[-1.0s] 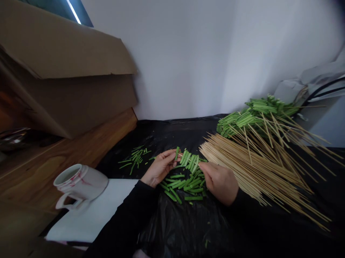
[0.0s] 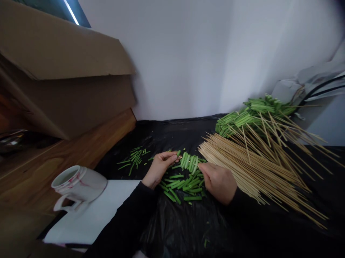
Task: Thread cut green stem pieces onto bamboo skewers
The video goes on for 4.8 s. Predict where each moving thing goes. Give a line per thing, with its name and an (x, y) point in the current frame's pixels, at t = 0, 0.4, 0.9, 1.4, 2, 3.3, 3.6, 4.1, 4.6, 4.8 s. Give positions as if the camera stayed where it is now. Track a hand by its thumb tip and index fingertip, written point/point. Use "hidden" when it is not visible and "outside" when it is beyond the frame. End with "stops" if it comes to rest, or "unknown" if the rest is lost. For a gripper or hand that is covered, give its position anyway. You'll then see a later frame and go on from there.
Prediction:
bamboo skewer: (196, 166) (195, 165) (195, 166) (194, 166) (194, 164) (197, 153) (196, 155) stops
green stem piece: (178, 156) (177, 154) (177, 156) (180, 159) (179, 157) (180, 143) (179, 144) stops
left hand: (179, 156)/(179, 153) (177, 155)/(177, 153) (178, 157)/(178, 155) (180, 160)/(179, 158) (180, 158)/(178, 156) (181, 162)/(183, 162) (187, 169)/(189, 163) (182, 163)/(184, 161) (180, 162)/(182, 162) (175, 156)/(173, 157)
right hand: (203, 169)/(198, 169) (203, 169)/(197, 169) (203, 170)/(196, 170) (203, 172)/(196, 172) (202, 169)/(196, 168) (208, 160)/(203, 159) stops

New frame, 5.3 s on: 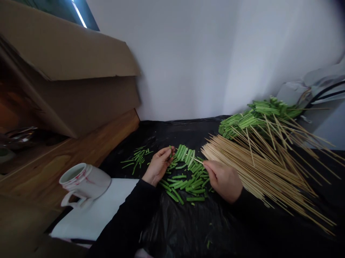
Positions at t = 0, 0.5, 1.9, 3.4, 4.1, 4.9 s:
bamboo skewer: (196, 160) (194, 162) (195, 163) (195, 162) (192, 152) hidden
green stem piece: (172, 151) (171, 152) (174, 153) (176, 153) (165, 145) hidden
left hand: (172, 149)/(173, 148) (172, 150)/(172, 147) (175, 152)/(174, 149) (177, 154)/(175, 153) (167, 148)/(165, 147) (171, 151)/(173, 147)
right hand: (208, 166)/(202, 166) (206, 168)/(200, 169) (205, 169)/(201, 171) (206, 169)/(201, 170) (216, 161)/(209, 160) unknown

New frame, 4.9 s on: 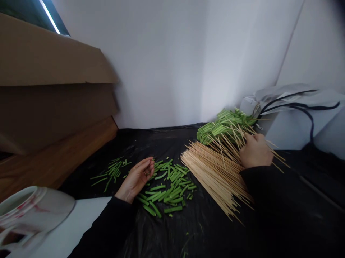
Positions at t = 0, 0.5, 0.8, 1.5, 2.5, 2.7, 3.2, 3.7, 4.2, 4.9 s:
bamboo skewer: hidden hidden hidden (199, 165) (180, 171) (179, 171) (178, 174) stops
left hand: (150, 162)/(152, 158) (157, 163)/(157, 162) (165, 173)/(164, 173) (163, 172)/(164, 174) (161, 167)/(162, 164) (160, 167)/(162, 164) (163, 170)/(164, 166) (163, 172)/(163, 166) stops

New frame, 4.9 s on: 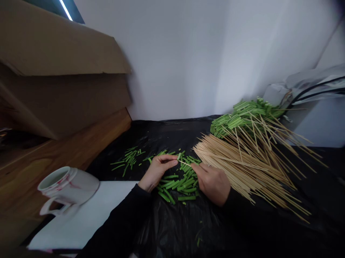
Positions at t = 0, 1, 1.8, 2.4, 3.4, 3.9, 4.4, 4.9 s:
bamboo skewer: (191, 166) (191, 168) (191, 169) (191, 169) (187, 166) (205, 153) (201, 154) (199, 156)
green stem piece: (179, 158) (179, 160) (180, 161) (180, 161) (186, 164) (202, 151) (198, 153) (197, 155)
left hand: (179, 162)/(178, 158) (180, 163)/(178, 160) (181, 164)/(180, 161) (182, 163)/(181, 162) (187, 167)/(186, 167) (184, 168)/(182, 169) (191, 178)/(188, 176) (177, 158)/(175, 157)
right hand: (198, 172)/(191, 166) (198, 173)/(190, 171) (198, 175)/(191, 173) (198, 174)/(191, 172) (193, 170)/(188, 173) (210, 156)/(204, 155) (207, 158)/(202, 157) (205, 160)/(200, 160)

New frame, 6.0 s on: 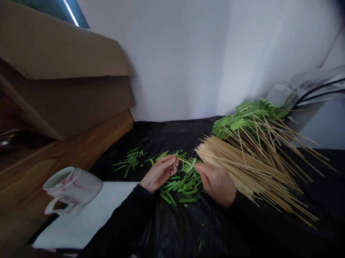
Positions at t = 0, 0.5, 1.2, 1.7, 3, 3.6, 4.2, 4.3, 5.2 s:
bamboo skewer: (195, 166) (195, 167) (200, 160) (201, 159) (202, 158) (198, 161) (195, 165) stops
green stem piece: (192, 165) (192, 167) (198, 159) (198, 159) (200, 157) (196, 161) (193, 164) stops
left hand: (177, 159)/(178, 157) (177, 160)/(177, 159) (178, 164)/(181, 164) (182, 164)/(186, 161) (195, 180)/(196, 179) (176, 157)/(178, 155) stops
right hand: (200, 170)/(194, 170) (200, 170)/(196, 174) (205, 164)/(200, 165) (206, 163)/(200, 163) (207, 161)/(202, 162) (204, 165)/(197, 166) (201, 168)/(195, 169) (201, 168)/(195, 169) (200, 170)/(195, 172)

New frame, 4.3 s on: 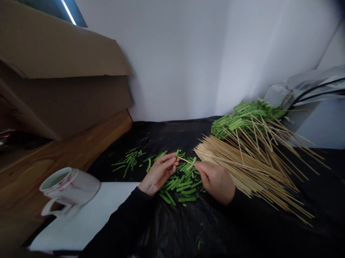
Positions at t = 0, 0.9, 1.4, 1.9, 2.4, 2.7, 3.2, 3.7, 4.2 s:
green stem piece: (176, 156) (176, 156) (176, 157) (178, 157) (179, 158) (179, 158) (179, 159) (187, 163) (186, 164)
left hand: (176, 158)/(177, 154) (175, 157)/(176, 156) (177, 159)/(177, 157) (178, 160)/(179, 160) (180, 160)/(180, 161) (180, 160)/(180, 161) (181, 161)/(180, 161) (188, 167)/(187, 166) (191, 173)/(190, 166)
right hand: (200, 168)/(193, 169) (199, 169)/(194, 172) (198, 170)/(194, 174) (198, 171)/(193, 175) (197, 171)/(193, 177) (196, 172)/(193, 178) (197, 172)/(194, 179) (194, 170)/(191, 176) (194, 169)/(191, 175)

